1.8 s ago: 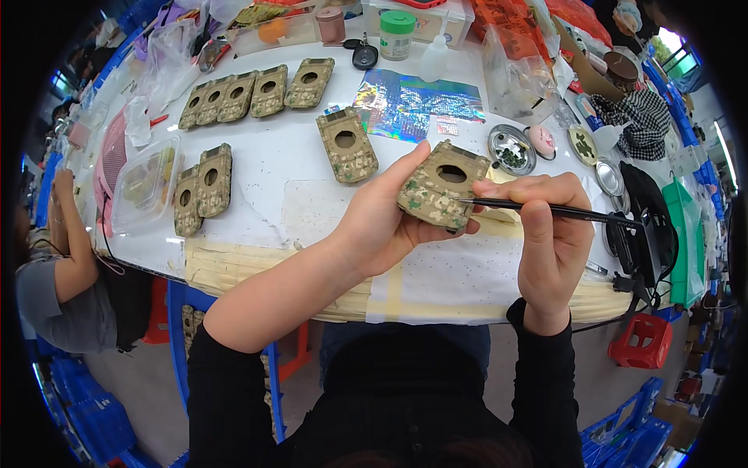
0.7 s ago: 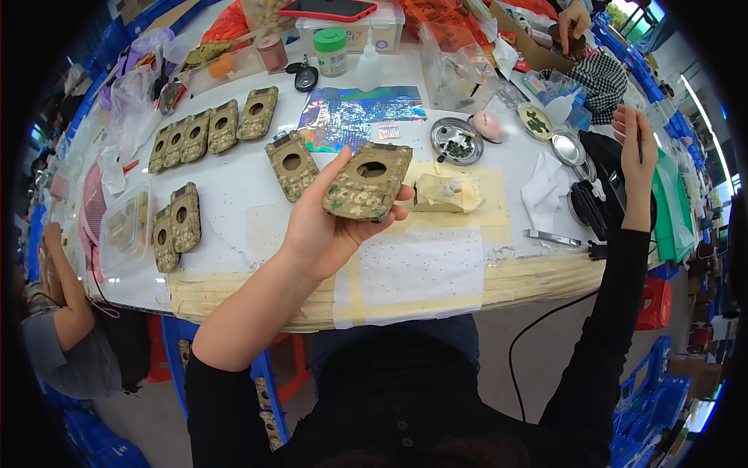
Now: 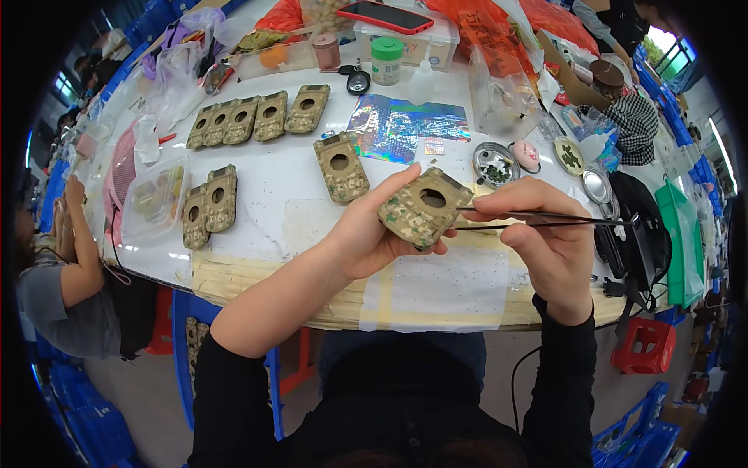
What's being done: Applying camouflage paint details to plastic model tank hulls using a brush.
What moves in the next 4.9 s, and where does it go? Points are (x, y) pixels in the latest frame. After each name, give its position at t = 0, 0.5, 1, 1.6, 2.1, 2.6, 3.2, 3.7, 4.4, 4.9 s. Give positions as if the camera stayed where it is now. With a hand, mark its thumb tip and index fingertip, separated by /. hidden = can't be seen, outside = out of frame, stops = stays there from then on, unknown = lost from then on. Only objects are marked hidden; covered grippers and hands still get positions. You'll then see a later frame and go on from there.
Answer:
long black tweezers: (546, 220) (528, 221) (529, 222) (530, 219) (529, 225) stops
right hand: (496, 236)/(486, 206) (488, 233)/(476, 220) stops

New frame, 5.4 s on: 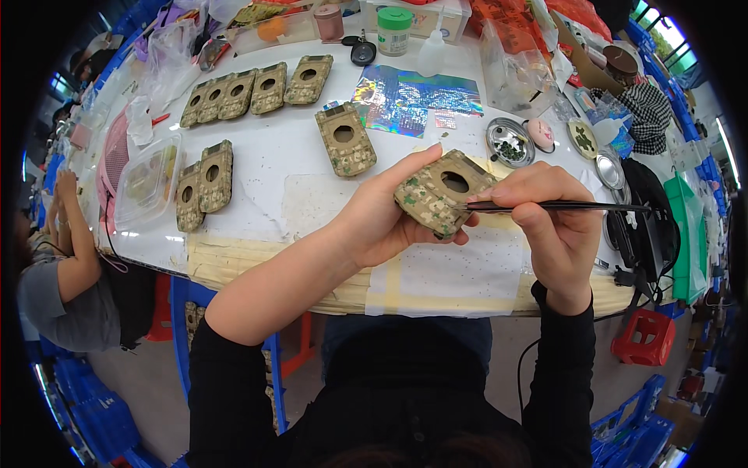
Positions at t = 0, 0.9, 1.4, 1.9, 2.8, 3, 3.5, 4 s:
camouflage model tank hull: (445, 192) (445, 192) (445, 191) (445, 190) (437, 152) (431, 146) (370, 123) (261, 173)
long black tweezers: (554, 206) (553, 207) (553, 208) (576, 204) (592, 228) (591, 227) (593, 230) (592, 237)
right hand: (509, 211)/(499, 198) (508, 213)/(498, 200) (504, 212)/(499, 199) (567, 212)/(540, 180) (597, 194)/(583, 188) (597, 193)/(582, 188) (602, 195)/(585, 189) (598, 200)/(583, 192)

